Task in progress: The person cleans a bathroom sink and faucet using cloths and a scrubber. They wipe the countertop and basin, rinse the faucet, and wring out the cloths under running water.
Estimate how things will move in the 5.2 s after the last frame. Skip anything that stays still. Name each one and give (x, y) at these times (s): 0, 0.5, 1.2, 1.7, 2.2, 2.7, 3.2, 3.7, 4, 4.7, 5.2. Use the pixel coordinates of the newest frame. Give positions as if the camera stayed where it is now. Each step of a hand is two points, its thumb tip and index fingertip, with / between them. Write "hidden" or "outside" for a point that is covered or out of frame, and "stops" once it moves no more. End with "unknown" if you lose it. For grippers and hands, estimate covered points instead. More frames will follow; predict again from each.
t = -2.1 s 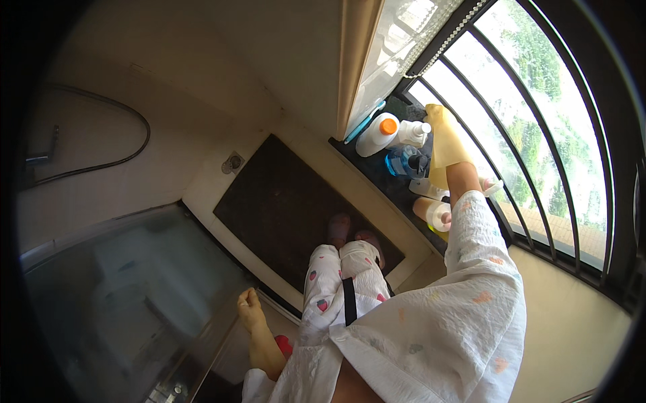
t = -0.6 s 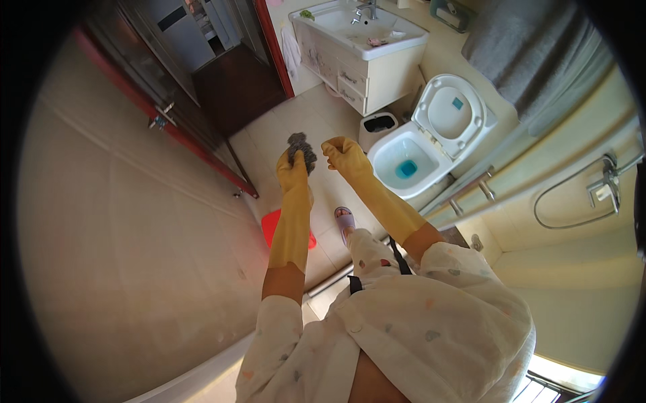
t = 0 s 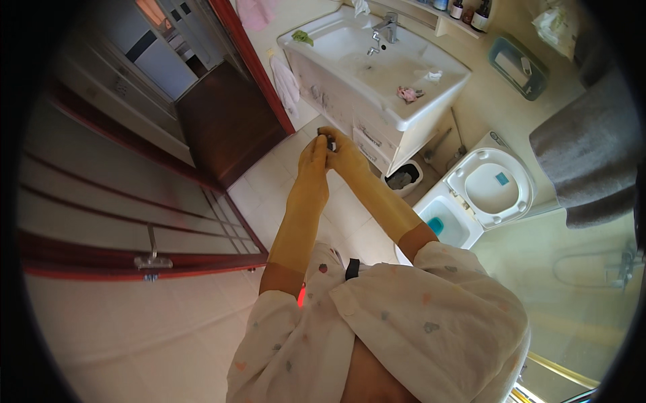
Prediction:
steel wool scrubber: (328, 141) (371, 86) (343, 56) (341, 27) (337, 29) (306, 35) (354, 84) (373, 32) (369, 35) (396, 86) (403, 47)
left hand: (321, 137)/(334, 136) (327, 74)/(334, 78) (303, 45)/(305, 38) (302, 48)/(301, 45) (302, 51)/(300, 50) (298, 49)/(297, 47) stops
right hand: (322, 150)/(323, 134) (368, 83)/(373, 80) (338, 56)/(341, 54) (340, 34)/(341, 30) (338, 31)/(337, 26) (313, 36)/(313, 35) (358, 86)/(363, 82) (374, 33)/(379, 32) (368, 40)/(371, 33) (390, 92)/(396, 89) (401, 50)/(405, 47)

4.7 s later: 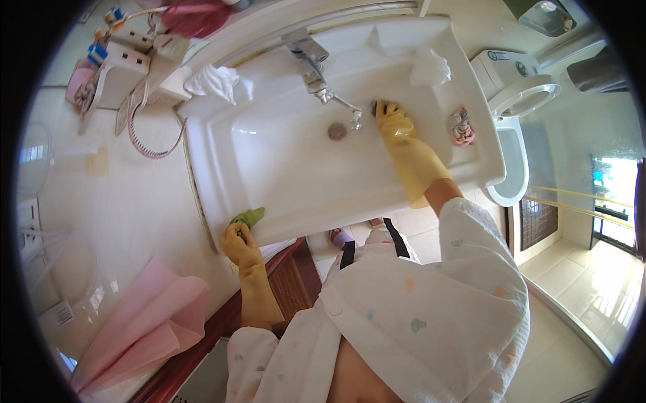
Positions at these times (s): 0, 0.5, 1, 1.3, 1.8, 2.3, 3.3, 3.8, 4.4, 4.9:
steel wool scrubber: (378, 108) (327, 56) (342, 53) (320, 46) (336, 63) (357, 85) (335, 99) (332, 97) (359, 83) (317, 103)
green cloth: (247, 218) (249, 218) (248, 218) (247, 220) (269, 202) (351, 131) (348, 130) (348, 128) (320, 153) (313, 150)
chrome swivel faucet spout: (348, 109) (348, 109) (348, 109) (348, 109) (348, 109) (348, 107) (353, 121) (351, 118) (322, 129) (318, 131)
left hand: (242, 225)/(240, 226) (239, 223)/(243, 224) (236, 224)/(240, 224) (233, 226)/(240, 226) (263, 189)/(265, 185) (361, 116)/(360, 116) (363, 128)/(354, 133) (363, 125)/(354, 133) (316, 145)/(324, 140) (309, 141)/(318, 140)
right hand: (383, 121)/(383, 111) (332, 62)/(327, 53) (350, 67)/(343, 61) (323, 67)/(318, 55) (332, 76)/(327, 65) (361, 95)/(354, 90) (362, 98)/(349, 106) (363, 102)/(345, 101) (357, 89)/(349, 78) (334, 106)/(320, 94)

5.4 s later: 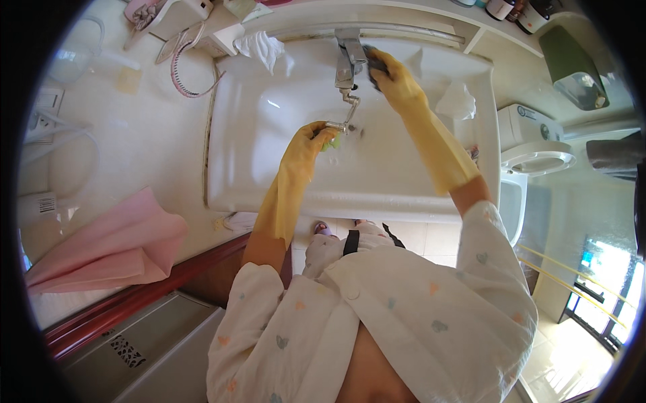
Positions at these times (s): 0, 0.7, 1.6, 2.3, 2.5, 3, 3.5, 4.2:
steel wool scrubber: (374, 64) (345, 144) (340, 52) (388, 104) (347, 138) (360, 81) (368, 108) (298, 104)
green cloth: (329, 141) (350, 77) (321, 72) (329, 100) (305, 123) (285, 178) (264, 185) (250, 184)
left hand: (332, 131)/(338, 132) (363, 60)/(351, 48) (336, 48)/(335, 40) (340, 72)/(342, 57) (311, 100)/(308, 102) (283, 155)/(281, 157) (254, 175)/(244, 170) (243, 185)/(235, 178)
right hand: (378, 69)/(371, 54) (349, 150)/(349, 142) (341, 67)/(328, 51) (393, 117)/(391, 110) (348, 145)/(345, 140) (363, 91)/(356, 84) (371, 118)/(366, 113) (299, 110)/(301, 101)

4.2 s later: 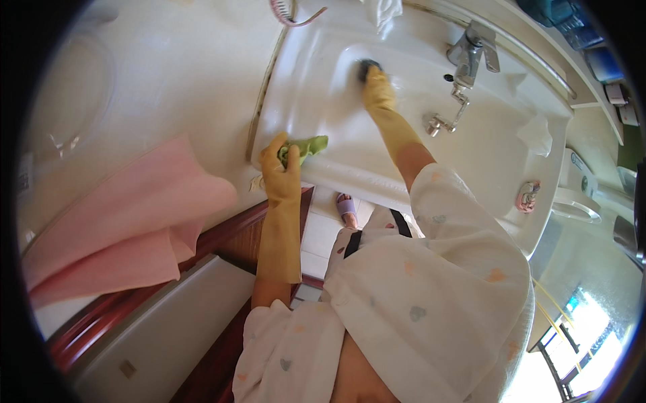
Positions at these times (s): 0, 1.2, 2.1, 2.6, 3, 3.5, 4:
steel wool scrubber: (368, 70) (447, 180) (457, 148) stops
green cloth: (304, 148) (346, 131) (440, 157) (450, 161) (519, 168) (480, 166) (467, 159)
white wipe: (535, 135) (535, 135) (558, 105) (543, 124) (528, 141) (506, 156) (473, 141)
small white scrap: hidden hidden (532, 132) (537, 137) (549, 153) (563, 176) (536, 208)
left hand: (294, 147)/(285, 136) (346, 120)/(347, 104) (454, 147)/(451, 132) (471, 151)/(466, 137) (521, 148)/(521, 132) (481, 160)/(487, 139) (480, 153)/(466, 139)
right hand: (368, 76)/(371, 68) (455, 203)/(449, 196) (563, 120)/(562, 119) (537, 129)/(535, 123) (555, 141)/(550, 134) (566, 178)/(562, 172) (535, 209)/(531, 207)

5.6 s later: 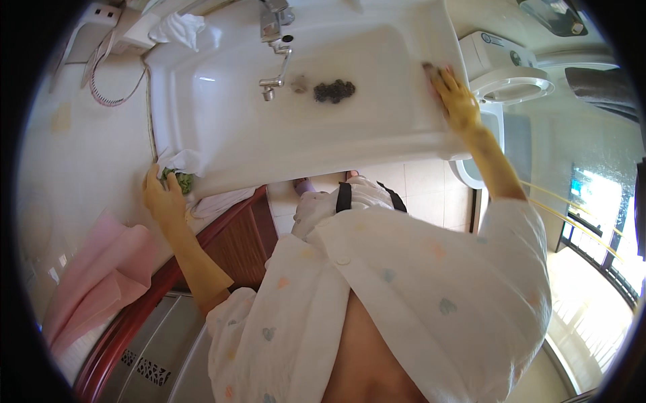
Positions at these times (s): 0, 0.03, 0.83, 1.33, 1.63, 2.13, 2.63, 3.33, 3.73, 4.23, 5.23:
steel wool scrubber: (334, 91) (334, 91) (334, 91) (324, 73) (257, 93) (339, 105) (339, 105) (313, 96) (370, 79) (399, 108) (428, 131)
pink patterned cloth: (436, 77) (439, 90) (265, 150) (230, 160) (237, 157) stops
left hand: (170, 169)/(156, 162) (171, 169)/(158, 161) (251, 157)/(245, 146) (244, 168)/(241, 158) (246, 167)/(243, 156) (246, 165)/(244, 155) (242, 164)/(242, 155) (246, 165)/(243, 154) (243, 165)/(241, 155) (241, 162)/(240, 154) (239, 162)/(239, 159)
right hand: (443, 102)/(439, 87) (443, 112)/(440, 98) (270, 155)/(271, 153) (321, 82)/(314, 72) (269, 109)/(260, 102) (313, 92)/(319, 84) (312, 85)/(317, 77) (325, 106)/(315, 101) (391, 92)/(379, 90) (411, 113)/(405, 110) (430, 144)/(426, 128)

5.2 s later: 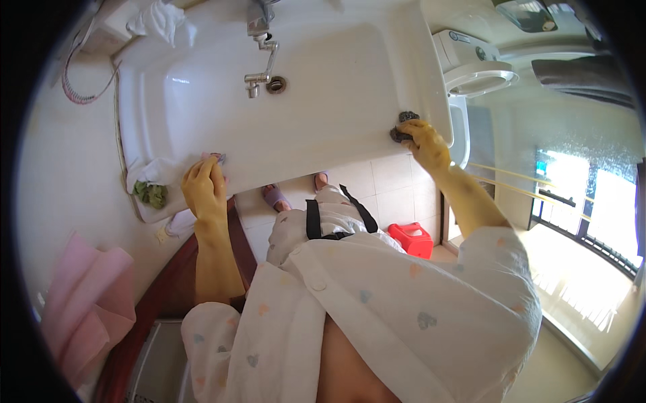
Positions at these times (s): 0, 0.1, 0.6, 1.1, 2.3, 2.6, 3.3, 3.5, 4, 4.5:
steel wool scrubber: (405, 126) (417, 106) (358, 41) (340, 51) (377, 19) (391, 94) (439, 214) (485, 227) hidden hidden
pink patterned cloth: (215, 159) (214, 161) (215, 161) (216, 156) (212, 160) (211, 160) (239, 103) (255, 115) (237, 144) (245, 108)
chrome faucet lever: (262, 8) (262, 8) (262, 8) (262, 8) (262, 8) (262, 8) (262, 8) (262, 8) (262, 8) outside
left hand: (215, 167)/(215, 163) (214, 167)/(213, 164) (209, 164)/(211, 161) (212, 165)/(213, 161) (208, 166)/(211, 163) (210, 162)/(211, 159) (238, 91)/(239, 97) (243, 105)/(243, 116) (216, 135)/(220, 141) (235, 94)/(241, 89)
right hand: (406, 139)/(402, 124) (412, 124)/(408, 110) (358, 55)/(359, 53) (338, 68)/(334, 60) (365, 35)/(364, 24) (386, 101)/(391, 88) (448, 221)/(448, 215) (482, 232)/(479, 225) (452, 109)/(440, 101) outside

